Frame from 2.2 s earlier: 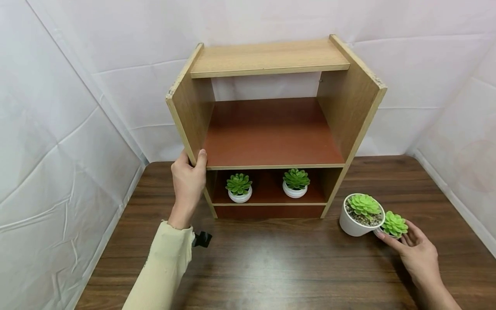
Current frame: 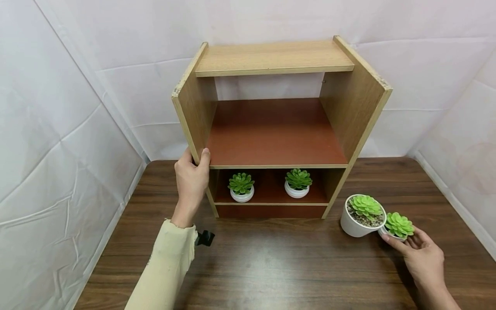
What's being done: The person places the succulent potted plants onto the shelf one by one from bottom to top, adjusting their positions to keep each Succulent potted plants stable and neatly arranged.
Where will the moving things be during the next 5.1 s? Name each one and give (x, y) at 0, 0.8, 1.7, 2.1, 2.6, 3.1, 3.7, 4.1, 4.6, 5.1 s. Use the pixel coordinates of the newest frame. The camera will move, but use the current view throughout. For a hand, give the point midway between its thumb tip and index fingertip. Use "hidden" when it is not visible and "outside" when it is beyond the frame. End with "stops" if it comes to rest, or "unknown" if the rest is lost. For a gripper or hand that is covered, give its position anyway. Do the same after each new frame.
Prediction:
light green succulent in small ribbed white pot: (396, 227) (404, 223) (407, 221) (406, 219) (401, 214) (385, 212) (374, 211) (367, 209) (356, 211) (347, 211)
right hand: (391, 224) (399, 222) (402, 219) (402, 217) (394, 214) (381, 211) (371, 210) (364, 209) (352, 210) (343, 211)

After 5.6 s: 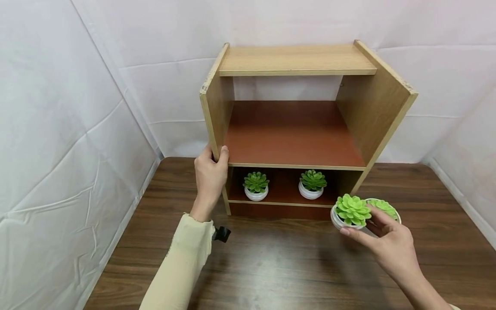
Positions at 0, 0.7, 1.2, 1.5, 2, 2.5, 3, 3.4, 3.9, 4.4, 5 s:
light green succulent in small ribbed white pot: (350, 213) (336, 207) (323, 199) (313, 193) (304, 188) (303, 176) (297, 169) (290, 162) (280, 153) (269, 148) (259, 142)
right hand: (348, 214) (334, 208) (322, 201) (312, 196) (303, 190) (301, 180) (296, 173) (288, 167) (278, 157) (267, 151) (258, 145)

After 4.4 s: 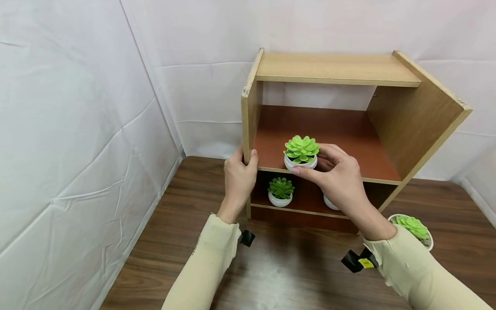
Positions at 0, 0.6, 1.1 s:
light green succulent in small ribbed white pot: (301, 154) (290, 147) (290, 146)
right hand: (298, 157) (289, 150) (289, 149)

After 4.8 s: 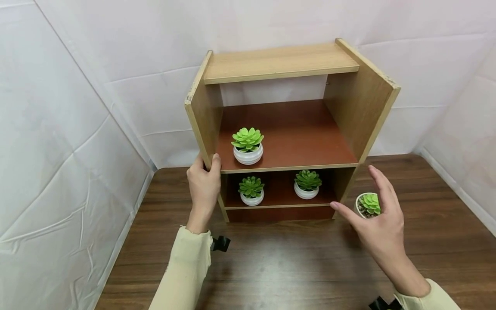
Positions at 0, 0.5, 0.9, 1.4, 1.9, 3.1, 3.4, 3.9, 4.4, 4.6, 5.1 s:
succulent in large white pot with pebbles: (368, 207) (368, 207) (368, 207) (368, 207) (368, 207) (377, 213) stops
right hand: (350, 187) (364, 193) (372, 196) (381, 201) (383, 206) (371, 209) (370, 209) (370, 210) stops

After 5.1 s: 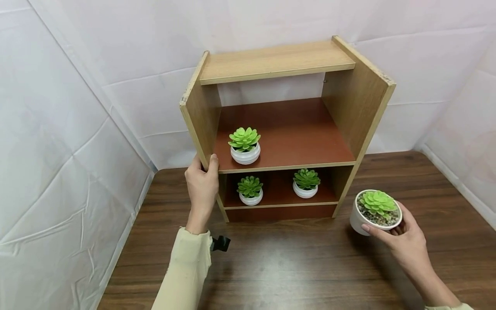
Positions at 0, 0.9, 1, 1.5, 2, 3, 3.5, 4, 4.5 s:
succulent in large white pot with pebbles: (375, 211) (371, 213) (370, 213) (366, 211) (361, 207) (344, 162) (337, 152) (329, 140) (320, 133)
right hand: (373, 210) (370, 212) (370, 212) (368, 210) (363, 206) (346, 162) (335, 153) (327, 138) (318, 131)

